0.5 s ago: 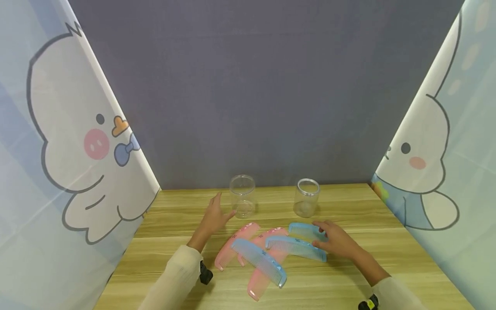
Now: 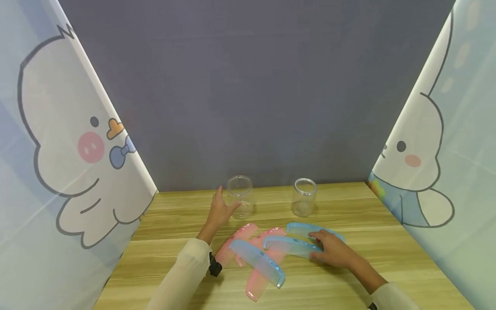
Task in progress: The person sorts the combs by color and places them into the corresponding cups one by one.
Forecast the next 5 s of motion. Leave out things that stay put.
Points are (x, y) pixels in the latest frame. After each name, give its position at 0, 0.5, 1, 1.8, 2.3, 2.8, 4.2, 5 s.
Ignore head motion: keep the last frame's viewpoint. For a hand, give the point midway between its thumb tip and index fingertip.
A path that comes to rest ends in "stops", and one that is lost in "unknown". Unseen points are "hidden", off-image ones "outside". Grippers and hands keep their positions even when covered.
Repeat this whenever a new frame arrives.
translucent blue comb: (294, 246) (294, 246) (294, 247) (293, 243) (295, 232) (294, 225) (282, 194) (264, 187)
right hand: (311, 250) (309, 257) (310, 258) (310, 251) (312, 242) (312, 234) (299, 201) (279, 191)

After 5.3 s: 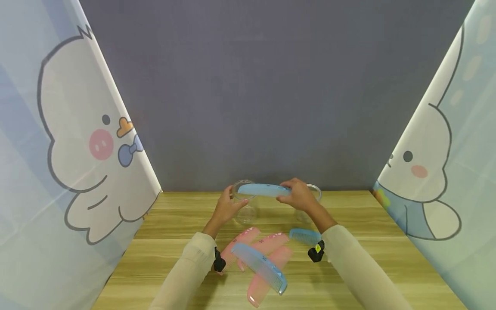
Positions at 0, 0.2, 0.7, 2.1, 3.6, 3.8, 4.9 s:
translucent blue comb: (265, 190) (262, 190) (259, 188) (249, 197) stops
right hand: (279, 194) (276, 192) (272, 186) (273, 211) (274, 275) (274, 280) (277, 280)

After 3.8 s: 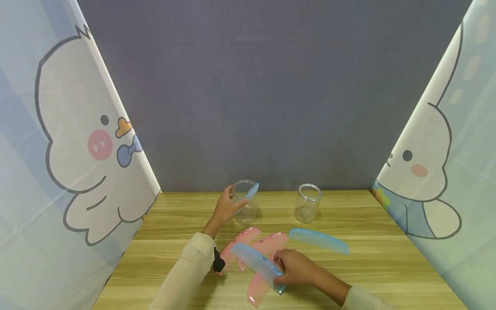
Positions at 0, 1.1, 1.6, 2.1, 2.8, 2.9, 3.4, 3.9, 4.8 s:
translucent blue comb: (260, 266) (257, 263) (260, 256) (264, 247) (268, 235) (270, 231) (276, 212) (274, 193) (259, 185)
right hand: (274, 280) (277, 280) (278, 266) (280, 258) (285, 243) (286, 239) (293, 218) (292, 199) (274, 186)

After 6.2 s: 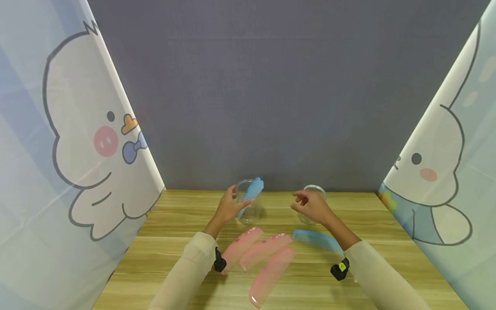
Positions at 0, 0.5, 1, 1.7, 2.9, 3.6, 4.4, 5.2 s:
translucent blue comb: (322, 240) (322, 240) (322, 240) (322, 240) (319, 237) (319, 234) (320, 230) (318, 224)
right hand: (293, 204) (308, 220) (322, 232) (338, 250) (340, 249) (338, 242) (338, 240) (336, 232)

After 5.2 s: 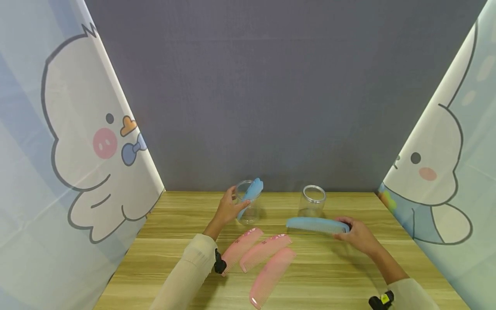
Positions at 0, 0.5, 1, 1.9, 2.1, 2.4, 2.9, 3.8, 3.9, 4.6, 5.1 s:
translucent blue comb: (319, 225) (314, 217) (305, 205) (280, 189) (276, 187) (269, 186) (257, 188) (250, 196) stops
left hand: (241, 195) (241, 195) (241, 196) (241, 196) (241, 196) (241, 196) (241, 196) (230, 212) (228, 217) (225, 250) (227, 272)
right hand: (336, 232) (333, 222) (324, 211) (297, 193) (292, 190) (284, 188) (276, 184) (306, 180) (310, 181) (323, 192) (321, 197)

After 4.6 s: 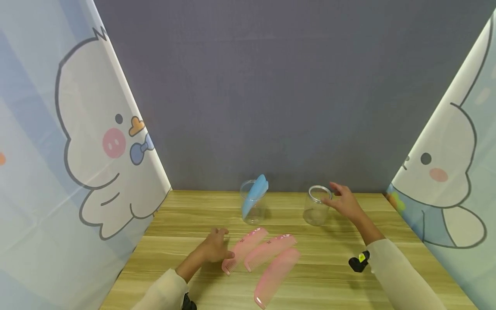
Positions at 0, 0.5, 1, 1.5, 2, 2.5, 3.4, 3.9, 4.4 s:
translucent pink comb: (243, 248) (244, 248) (244, 247) (243, 241) (243, 236) (246, 235) (248, 234) (250, 229) (264, 215)
left hand: (229, 249) (231, 270) (227, 270) (223, 259) (229, 250) (231, 245) (232, 240) (233, 235) (246, 222)
right hand: (329, 193) (327, 197) (327, 198) (327, 198) (327, 199) (327, 198) (321, 197) (321, 199) (321, 201)

